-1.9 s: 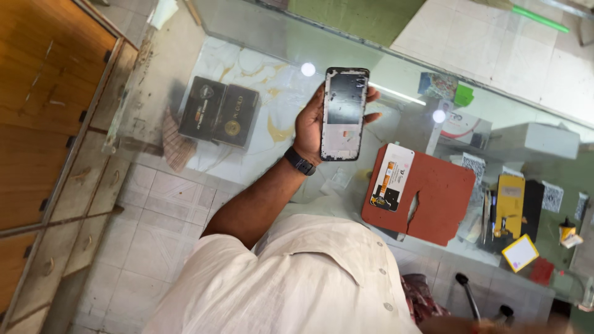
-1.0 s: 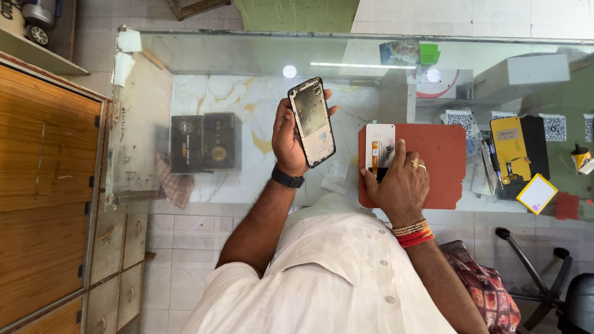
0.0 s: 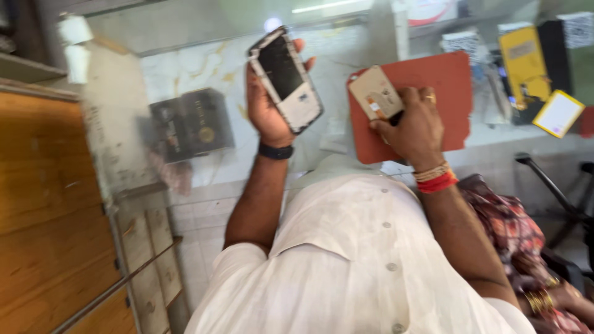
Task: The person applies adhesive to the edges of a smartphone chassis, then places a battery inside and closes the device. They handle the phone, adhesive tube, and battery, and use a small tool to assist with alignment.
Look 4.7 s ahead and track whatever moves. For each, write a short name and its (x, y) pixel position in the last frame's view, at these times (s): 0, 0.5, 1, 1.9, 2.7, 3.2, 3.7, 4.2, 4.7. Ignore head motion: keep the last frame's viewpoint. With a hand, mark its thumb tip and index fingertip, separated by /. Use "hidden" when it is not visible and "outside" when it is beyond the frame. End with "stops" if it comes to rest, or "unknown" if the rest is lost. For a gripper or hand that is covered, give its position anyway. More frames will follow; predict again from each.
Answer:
black and silver phone chassis: (285, 81) (331, 72) (400, 66) (387, 65) (477, 56) (475, 60) (449, 70) (438, 54) (433, 49)
replacement phone display panel: (378, 96) (429, 106) (549, 85) (565, 119) (565, 90) (546, 71) (572, 65) (575, 72) (585, 61)
left hand: (254, 81)/(267, 44) (298, 61)/(334, 34) (364, 57)/(406, 27) (355, 49)/(393, 19) (448, 31)/(503, 9) (453, 34)/(491, 13) (431, 41)/(461, 27) (419, 31)/(456, 19) (406, 28)/(444, 10)
right hand: (379, 121)/(400, 96) (442, 105)/(434, 101) (565, 93)/(520, 70) (526, 146)/(564, 95) (561, 107)/(557, 55) (549, 86)/(539, 44) (543, 95)/(549, 44) (534, 97)/(572, 49) (530, 92)/(579, 46)

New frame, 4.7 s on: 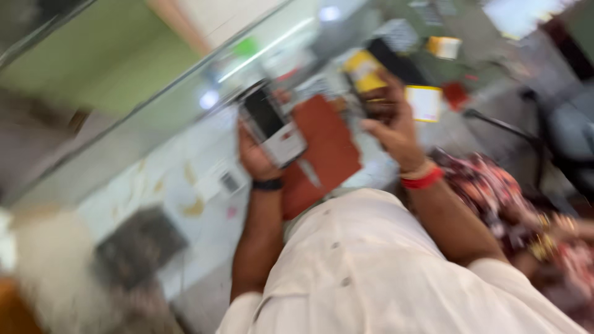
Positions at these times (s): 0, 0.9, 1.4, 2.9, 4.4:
black and silver phone chassis: (271, 124) (265, 123) (268, 124) (298, 127) (300, 125)
replacement phone display panel: (371, 97) (320, 116) (303, 125) (317, 125) (310, 127)
left hand: (238, 121)/(260, 94) (242, 128)/(251, 110) (252, 130)/(253, 107) (286, 128)/(281, 108) (297, 131)/(289, 110)
right hand: (362, 126)/(378, 74) (326, 143)/(336, 90) (308, 149)/(320, 98) (320, 143)/(334, 94) (313, 152)/(329, 97)

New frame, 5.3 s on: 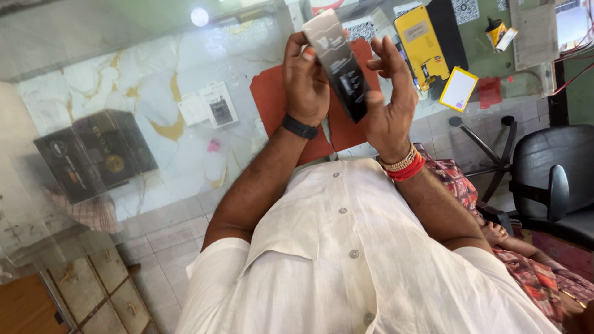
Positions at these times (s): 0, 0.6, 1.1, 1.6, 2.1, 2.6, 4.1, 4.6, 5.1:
black and silver phone chassis: hidden hidden hidden hidden hidden (347, 86) (375, 60) (387, 69) (392, 70)
replacement phone display panel: (337, 66) (332, 67) (329, 69) (332, 73) (333, 73) (349, 86) (377, 62) (390, 72) (394, 72)
left hand: (310, 50)/(319, 30) (292, 43)/(322, 22) (292, 43)/(324, 25) (295, 46)/(329, 27) (298, 54)/(317, 26) (322, 70)/(335, 41) (371, 95)/(373, 56) (411, 76)/(403, 62) (414, 76)/(410, 59)
right hand: (367, 95)/(393, 42) (354, 106)/(361, 89) (348, 106)/(349, 98) (353, 109)/(349, 109) (349, 117)/(380, 56) (336, 100)/(371, 33) (361, 86)/(363, 68) (367, 75)/(363, 72) (371, 70)/(361, 61)

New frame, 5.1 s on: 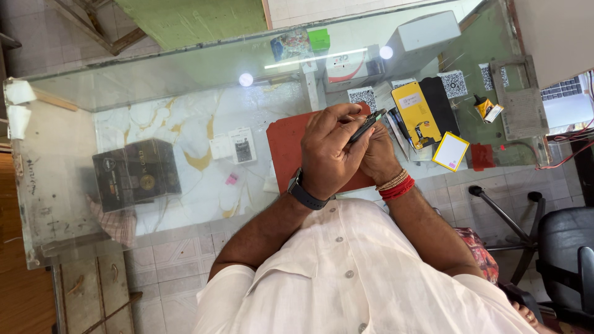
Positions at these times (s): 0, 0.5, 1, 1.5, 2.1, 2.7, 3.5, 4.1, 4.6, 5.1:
black and silver phone chassis: (363, 127) (347, 128) (345, 131) (337, 127) (339, 149) (326, 143) (305, 152) (312, 149) (333, 135) (320, 137)
replacement phone display panel: (365, 129) (348, 131) (344, 133) (337, 134) (339, 152) hidden hidden hidden hidden hidden
left hand: (370, 131)/(364, 118) (356, 131)/(353, 117) (341, 138)/(340, 123) (311, 129)/(308, 118) (308, 156)/(305, 143) (295, 147)/(312, 137) (284, 168)/(294, 157) (286, 168)/(285, 135) (309, 150)/(305, 121) (303, 155)/(289, 124)
right hand: (354, 128)/(346, 120) (356, 132)/(358, 122) (365, 132)/(366, 126) (362, 135)/(382, 102) (368, 148)/(391, 107) (351, 150)/(353, 148) (339, 165)/(337, 147) (347, 156)/(342, 143) (342, 148)/(343, 141) (327, 146)/(330, 144)

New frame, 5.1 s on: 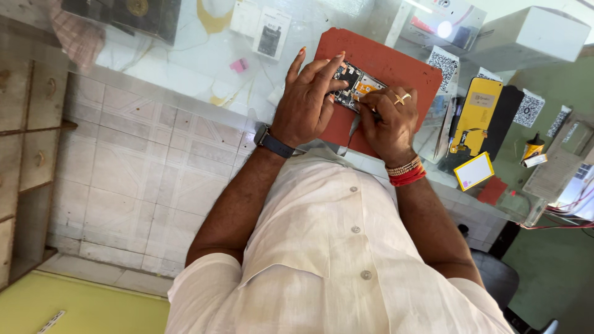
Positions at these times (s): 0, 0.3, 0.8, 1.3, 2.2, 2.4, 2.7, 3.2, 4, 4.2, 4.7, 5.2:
black and silver phone chassis: (358, 88) (356, 86) (355, 87) (353, 85) (356, 81) (354, 81) (354, 75) (355, 80) (372, 95) (376, 95) (372, 88) (366, 84)
left hand: (329, 96)/(338, 53) (326, 94)/(335, 49) (325, 92)/(335, 49) (327, 92)/(334, 48) (327, 90)/(333, 46) (327, 91)/(335, 47) (328, 88)/(336, 45) (330, 89)/(339, 49) (362, 99)/(358, 101) (364, 98)/(360, 100) (362, 95)/(360, 96) (347, 100)/(349, 97)
right hand: (357, 102)/(364, 102) (356, 101)/(362, 99) (359, 102)/(357, 98) (359, 106)/(349, 92) (357, 105)/(347, 88) (354, 102)/(349, 89) (354, 102)/(348, 87) (355, 105)/(349, 89) (388, 122)/(381, 114) (390, 120)/(379, 111) (384, 114)/(372, 103) (372, 101)/(358, 94)

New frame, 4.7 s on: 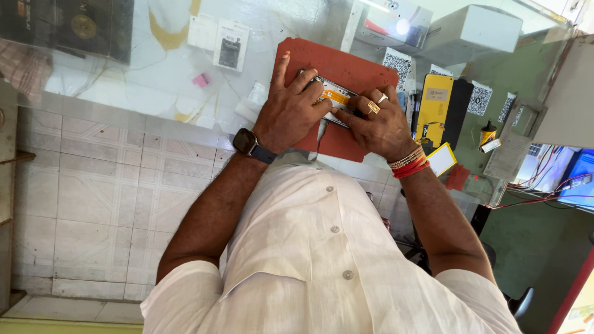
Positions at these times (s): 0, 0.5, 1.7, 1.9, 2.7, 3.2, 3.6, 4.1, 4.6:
black and silver phone chassis: (332, 96) (325, 93) (322, 104) (323, 105) (317, 103) (317, 107) (321, 109) (327, 107) (326, 104)
white battery with yellow edges: (441, 160) (441, 160) (429, 165) (430, 162) (444, 179) (339, 152) (346, 125) (342, 113) (329, 105)
left hand: (323, 104)/(322, 105) (309, 110)/(311, 107) (320, 141)/(315, 116) (319, 142)/(313, 113) (314, 140)/(306, 114) (305, 138)/(308, 118) (317, 143)/(313, 120) (321, 140)/(317, 111) (313, 126)/(310, 95)
right hand: (346, 119)/(334, 110) (333, 109)/(319, 103) (439, 161)/(461, 166) (416, 167)/(444, 176) (447, 188)/(448, 170) (371, 161)/(342, 148) (341, 145)/(359, 113) (339, 131)/(347, 103) (328, 129)/(331, 107)

